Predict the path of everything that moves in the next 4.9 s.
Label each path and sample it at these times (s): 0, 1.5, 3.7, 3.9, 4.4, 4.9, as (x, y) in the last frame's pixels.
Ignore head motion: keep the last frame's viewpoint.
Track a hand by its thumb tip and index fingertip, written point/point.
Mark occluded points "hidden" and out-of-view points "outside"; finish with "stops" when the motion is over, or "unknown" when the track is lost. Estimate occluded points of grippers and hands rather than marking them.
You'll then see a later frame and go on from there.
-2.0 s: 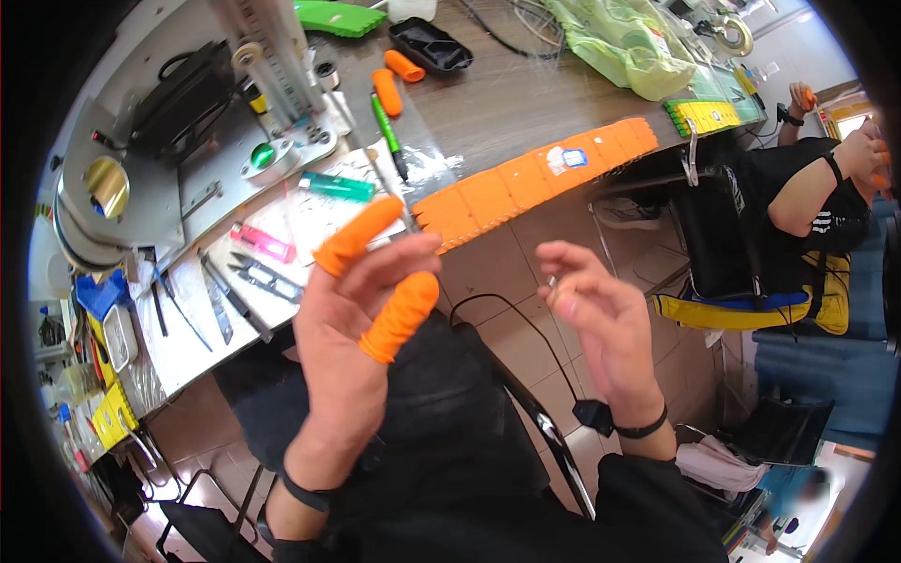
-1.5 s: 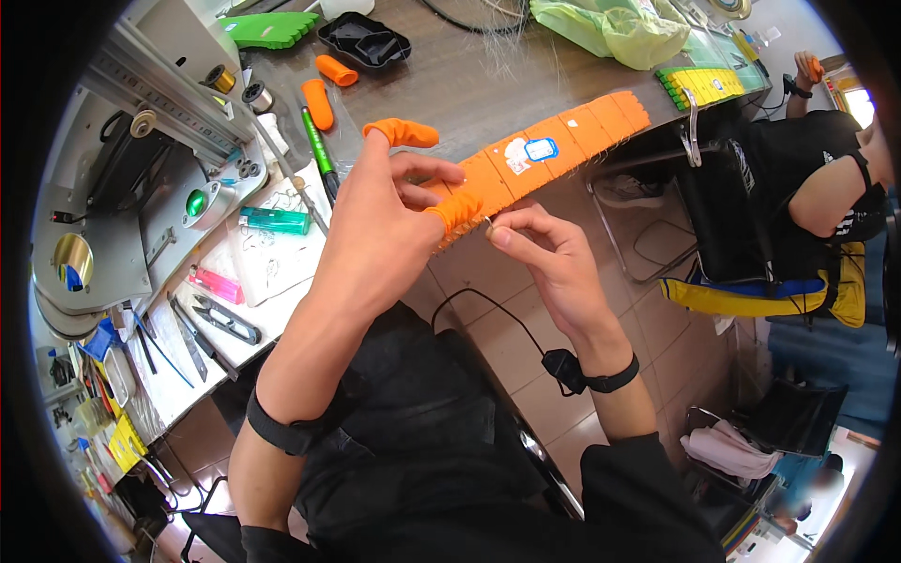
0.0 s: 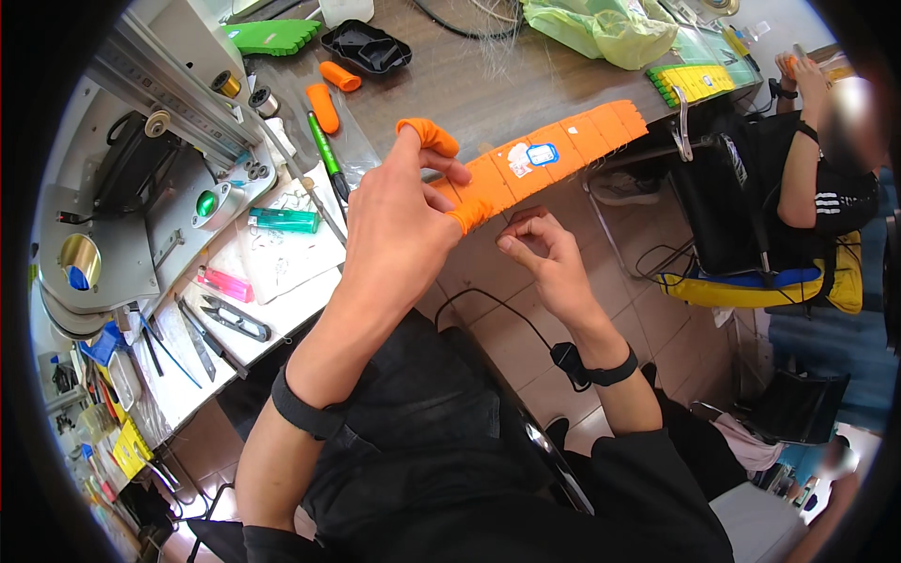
long orange foam board: (527, 163) (554, 327) (534, 316) (542, 327) (532, 321) (531, 331)
left hand: (445, 209)/(443, 156) (334, 367)/(328, 320) (353, 388)/(348, 374) (353, 388)/(347, 375) (353, 396)/(349, 385) (353, 389)/(327, 369)
right hand: (501, 246)/(502, 243) (570, 361)/(489, 374) (491, 385)/(484, 388) (490, 393)/(492, 402) (494, 389)/(488, 395) (480, 383)/(481, 379)

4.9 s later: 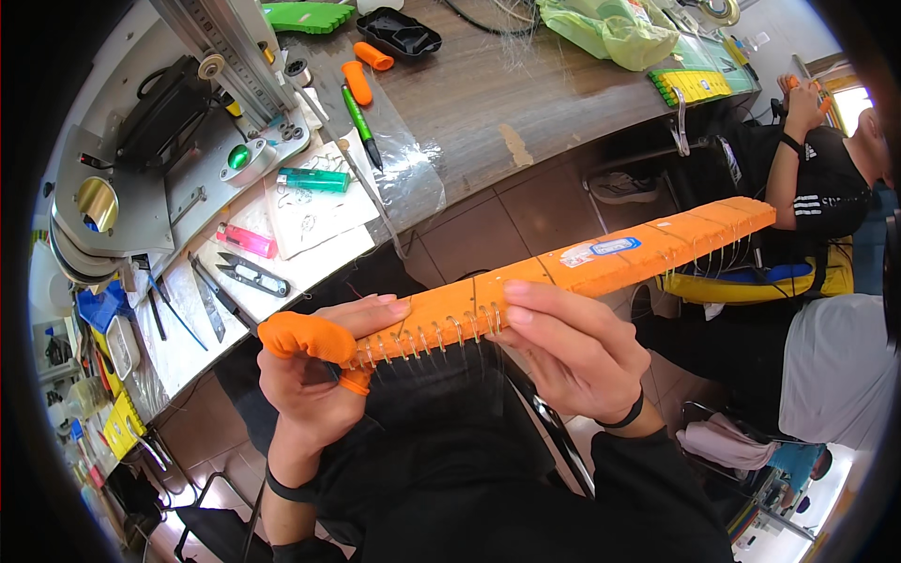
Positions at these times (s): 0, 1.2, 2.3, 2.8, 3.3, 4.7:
long orange foam board: (552, 279) (546, 235) (546, 215) (524, 222) (560, 286) (507, 297)
left hand: (374, 341)/(357, 311) (348, 294)/(353, 267) (337, 300)/(309, 285) (315, 295)/(300, 277) (357, 332)/(313, 302) (323, 356)/(303, 337)
right hand: (505, 327)/(513, 311) (496, 284)/(518, 235) (485, 293)/(457, 265) (477, 293)/(471, 251) (497, 323)/(535, 296) (511, 340)/(455, 340)

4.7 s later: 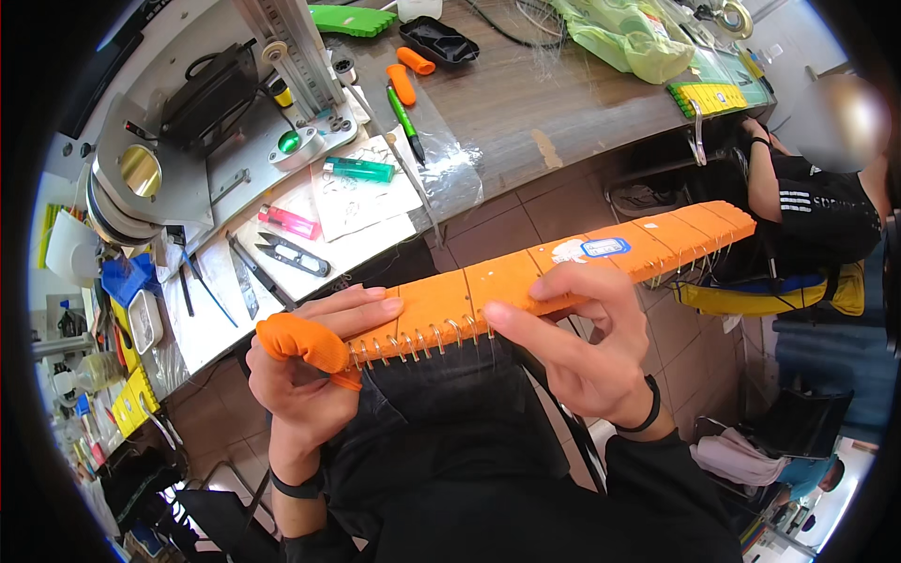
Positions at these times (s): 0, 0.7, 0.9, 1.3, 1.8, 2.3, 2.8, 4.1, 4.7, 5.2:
long orange foam board: (542, 276) (528, 267) (529, 266) (522, 260) (592, 177) (664, 145) (557, 161) (568, 141) stops
left hand: (364, 329)/(351, 304) (369, 327)/(370, 300) (369, 330)/(376, 302) (367, 329)/(379, 303) (375, 319)/(353, 278) (324, 355)/(284, 324) (279, 376)/(242, 352) (128, 234)/(112, 233) (130, 238)/(117, 238) (115, 236)/(102, 239)
right hand: (542, 320)/(498, 309) (512, 300)/(491, 265) (516, 301)/(482, 279) (507, 298)/(485, 274) (582, 211)/(590, 177) (666, 171)/(680, 143) (552, 193)/(551, 167) (182, 334)/(174, 282) (179, 352)/(186, 324) (181, 326)/(190, 304)

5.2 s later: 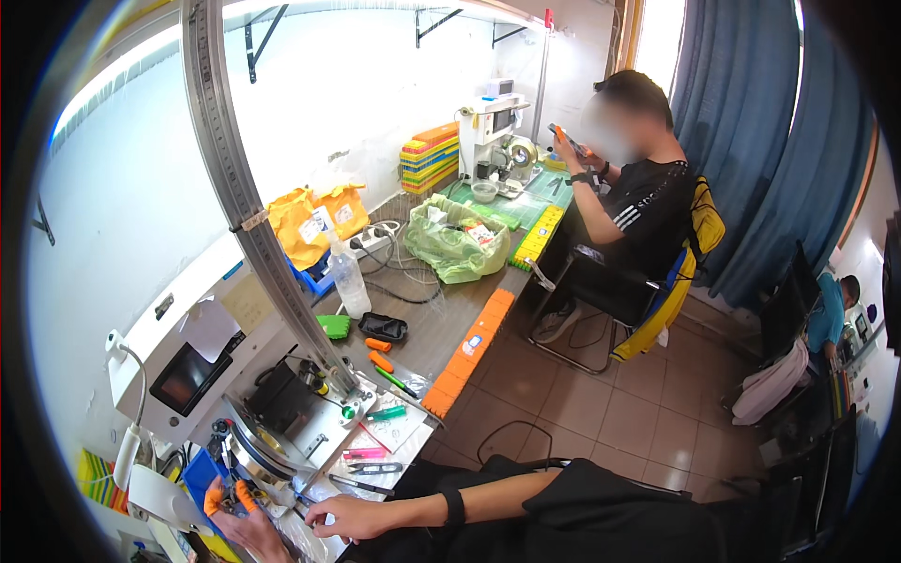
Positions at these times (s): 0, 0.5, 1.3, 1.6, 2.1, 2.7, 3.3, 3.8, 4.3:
left hand: (234, 488)/(221, 491) (236, 493)/(225, 489) (233, 506)/(222, 504) (238, 484)/(226, 482) (226, 494)/(215, 494) (188, 474)/(181, 460) (195, 455)/(210, 444) (192, 423)/(212, 408) (196, 430)/(217, 421)
right hand: (315, 533)/(309, 524) (326, 520)/(321, 516) (254, 502)/(257, 511) (238, 485)/(240, 488) (228, 488)/(225, 496) (236, 499)/(240, 503) (254, 500)/(246, 497) (246, 482)/(239, 478) (242, 496)/(242, 498)

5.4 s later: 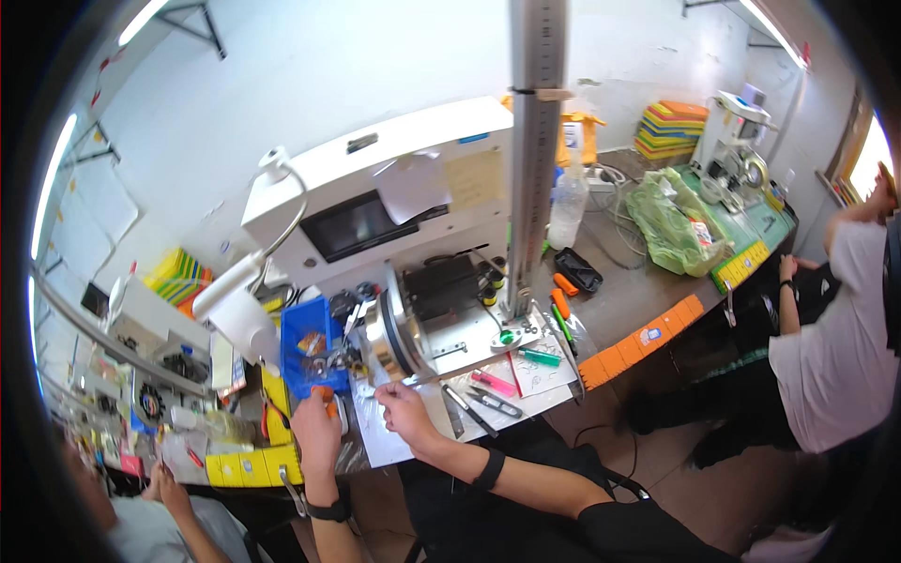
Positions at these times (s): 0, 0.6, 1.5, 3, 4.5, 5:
small metal hook with line: hidden hidden hidden (358, 404) (393, 396) (368, 393)
left hand: (330, 407)/(325, 397) (328, 415)/(315, 397) (321, 416)/(310, 401) (349, 411)/(335, 393) (354, 375)/(316, 351) (333, 349)/(319, 336)
right hand: (375, 392)/(375, 395) (391, 396)/(391, 400) (394, 393)/(394, 399) (377, 402)/(369, 408) (400, 391)/(400, 396) (372, 392)/(374, 395)

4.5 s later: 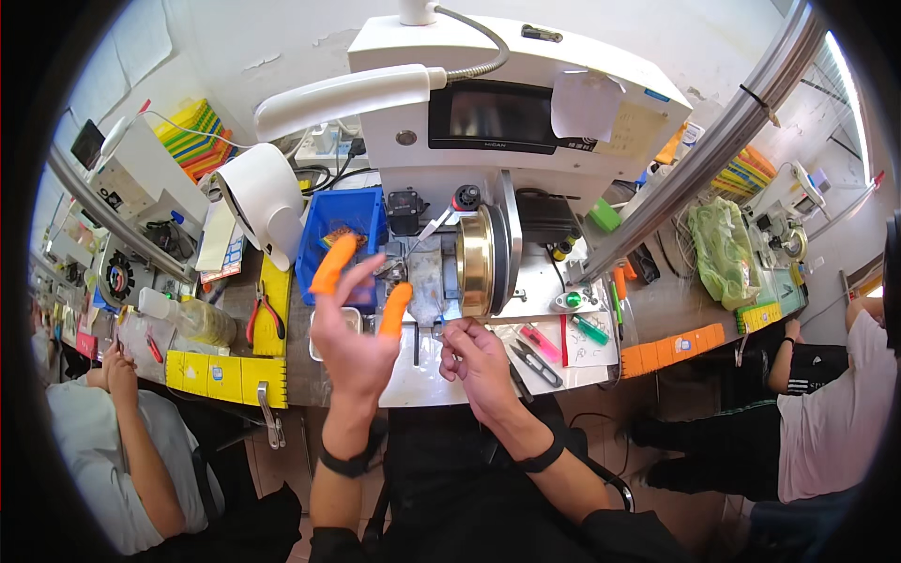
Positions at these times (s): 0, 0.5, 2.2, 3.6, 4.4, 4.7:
small metal hook with line: (438, 332) (407, 322) (405, 280) hidden hidden hidden
left hand: (410, 297)/(369, 255) (385, 257)/(375, 235) (392, 299)/(386, 295) (510, 382)/(499, 363) (602, 409)/(602, 396) (608, 405)/(606, 394)
right hand: (449, 329)/(445, 334) (415, 321)/(412, 326) (419, 268)/(415, 267) (559, 396)/(555, 398) (690, 362)/(691, 360) (690, 358)/(692, 356)

